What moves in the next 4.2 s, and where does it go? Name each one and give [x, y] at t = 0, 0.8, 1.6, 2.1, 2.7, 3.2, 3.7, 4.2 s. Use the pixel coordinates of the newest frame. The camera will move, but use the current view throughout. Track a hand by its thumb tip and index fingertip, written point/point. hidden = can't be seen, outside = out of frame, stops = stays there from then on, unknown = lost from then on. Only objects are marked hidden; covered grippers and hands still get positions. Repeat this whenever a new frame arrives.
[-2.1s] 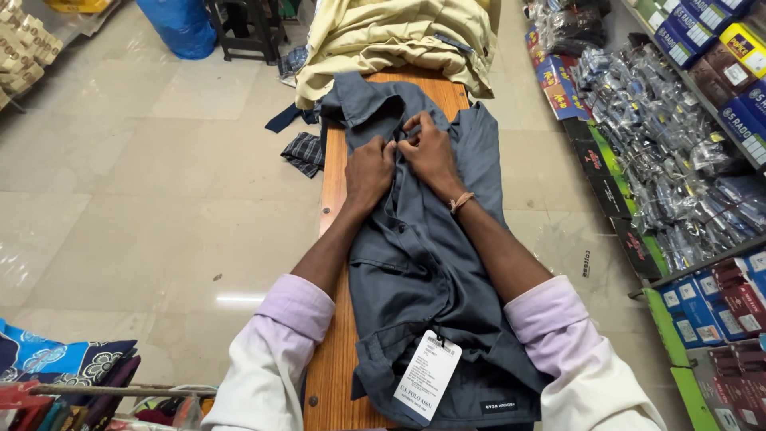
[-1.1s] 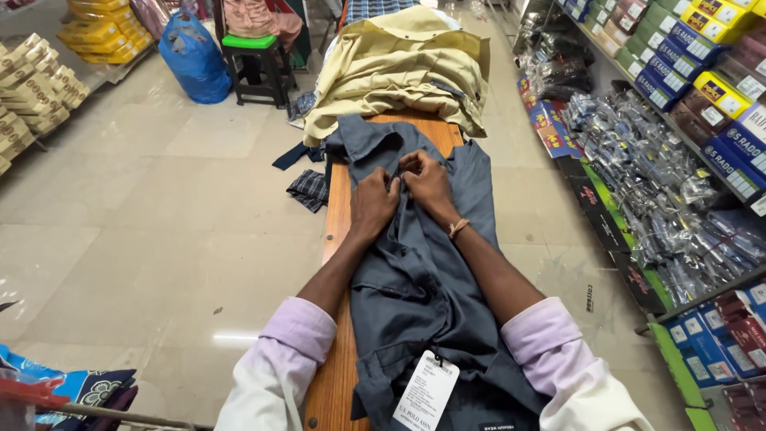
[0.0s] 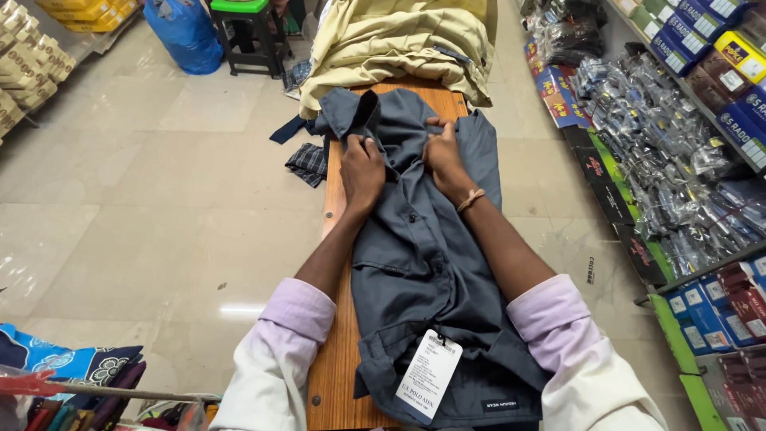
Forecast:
left hand: [370, 137]/[366, 142] [378, 140]/[373, 146] [394, 149]/[386, 149] [394, 147]/[383, 147] [391, 153]/[383, 150] [392, 154]/[385, 152] [395, 155]/[381, 157] [393, 150]/[384, 150]
right hand: [431, 144]/[431, 120] [406, 160]/[407, 156] [402, 152]/[402, 140] [401, 145]/[402, 138] [403, 164]/[403, 137] [403, 153]/[409, 144] [396, 154]/[399, 151] [400, 149]/[405, 148]

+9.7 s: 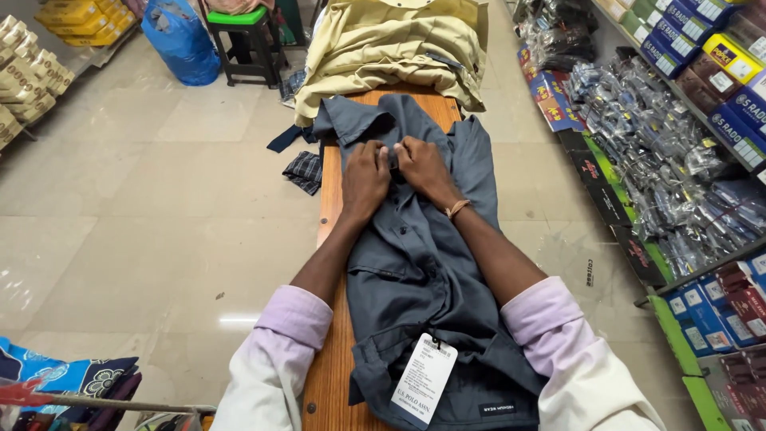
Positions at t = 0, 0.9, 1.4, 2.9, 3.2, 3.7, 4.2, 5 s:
left hand: [387, 150]/[382, 151] [394, 162]/[369, 147] [389, 153]/[383, 156] [384, 160]/[378, 145] [385, 155]/[383, 145] [373, 143]/[374, 141] [391, 149]/[386, 147] [388, 151]/[389, 146]
right hand: [396, 144]/[401, 149] [399, 158]/[402, 150] [397, 156]/[398, 144] [399, 146]/[402, 145] [398, 145]/[402, 144] [408, 133]/[411, 135] [397, 141]/[399, 143] [397, 142]/[401, 145]

